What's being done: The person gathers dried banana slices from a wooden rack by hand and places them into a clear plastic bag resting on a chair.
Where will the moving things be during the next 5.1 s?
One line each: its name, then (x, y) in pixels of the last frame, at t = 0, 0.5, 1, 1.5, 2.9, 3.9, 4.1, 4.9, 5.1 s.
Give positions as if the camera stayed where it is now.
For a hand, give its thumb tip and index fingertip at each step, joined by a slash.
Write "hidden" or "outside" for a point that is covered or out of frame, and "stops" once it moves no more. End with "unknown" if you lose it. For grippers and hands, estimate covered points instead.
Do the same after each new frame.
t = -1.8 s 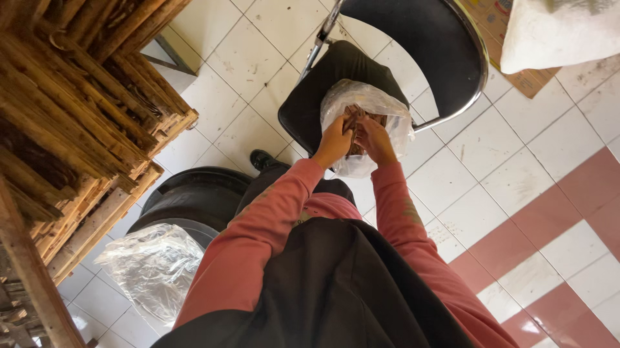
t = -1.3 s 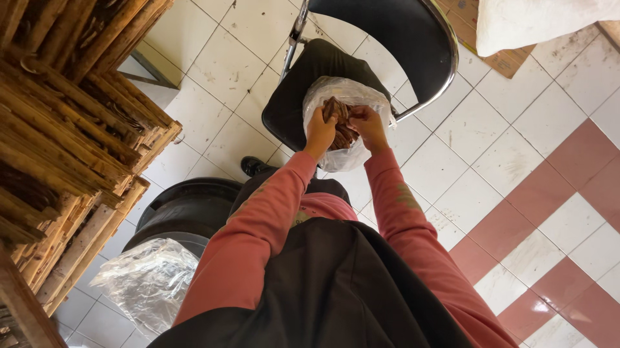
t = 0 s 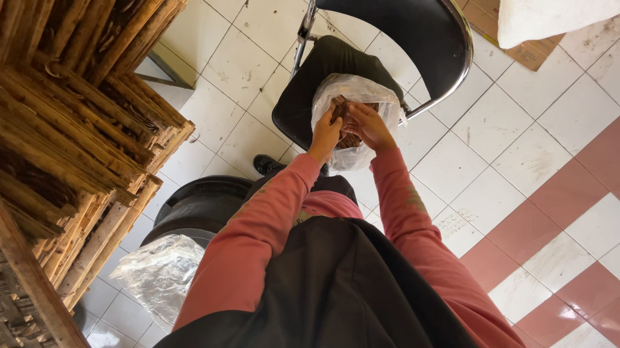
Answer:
left hand: (341, 117)/(345, 109) (344, 120)/(341, 113) (346, 123)/(347, 112) (354, 127)/(358, 115) (368, 148)/(375, 127) (324, 143)/(311, 128) (319, 137)/(308, 121) (279, 201)/(255, 177) (134, 287)/(82, 275)
right hand: (354, 108)/(345, 109) (355, 128)/(351, 125) (370, 122)/(373, 113) (362, 120)/(362, 117) (360, 144)/(369, 131) (349, 185)/(348, 152) (351, 166)/(349, 151) (286, 216)/(276, 196) (148, 278)/(123, 263)

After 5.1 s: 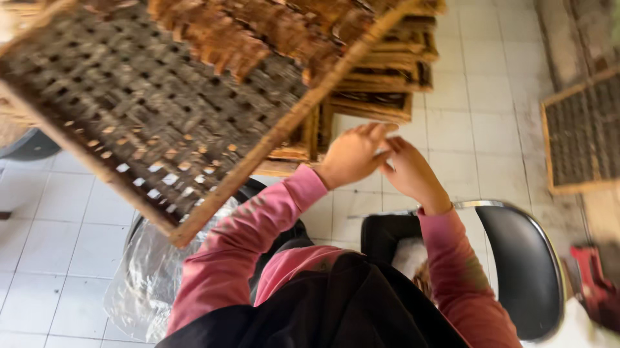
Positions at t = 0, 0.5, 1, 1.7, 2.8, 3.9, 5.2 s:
stack of dried banana slices: hidden hidden (208, 82) (192, 104) (181, 104) stops
left hand: (386, 154)/(390, 129) (197, 93)/(203, 87) (188, 83)/(195, 78) (146, 87)/(186, 67) (140, 94)/(181, 64) (134, 102)/(166, 63) (130, 102)/(162, 62)
right hand: (377, 160)/(379, 145) (235, 91)/(218, 91) (222, 88)/(214, 84) (165, 95)/(161, 90) (154, 83)/(151, 77) (223, 71)/(220, 63) (185, 50)/(175, 46)

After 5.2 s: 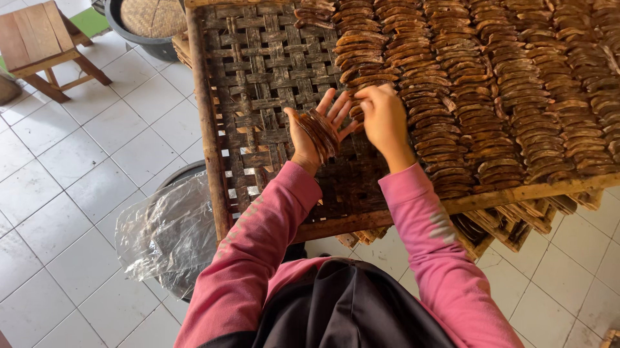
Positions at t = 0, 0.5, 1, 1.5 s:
single dried banana slice: hidden (360, 126) (360, 123) (331, 114)
right hand: (364, 101)/(359, 93) (366, 130)/(367, 117) (367, 131)/(371, 122) (336, 115)/(336, 112)

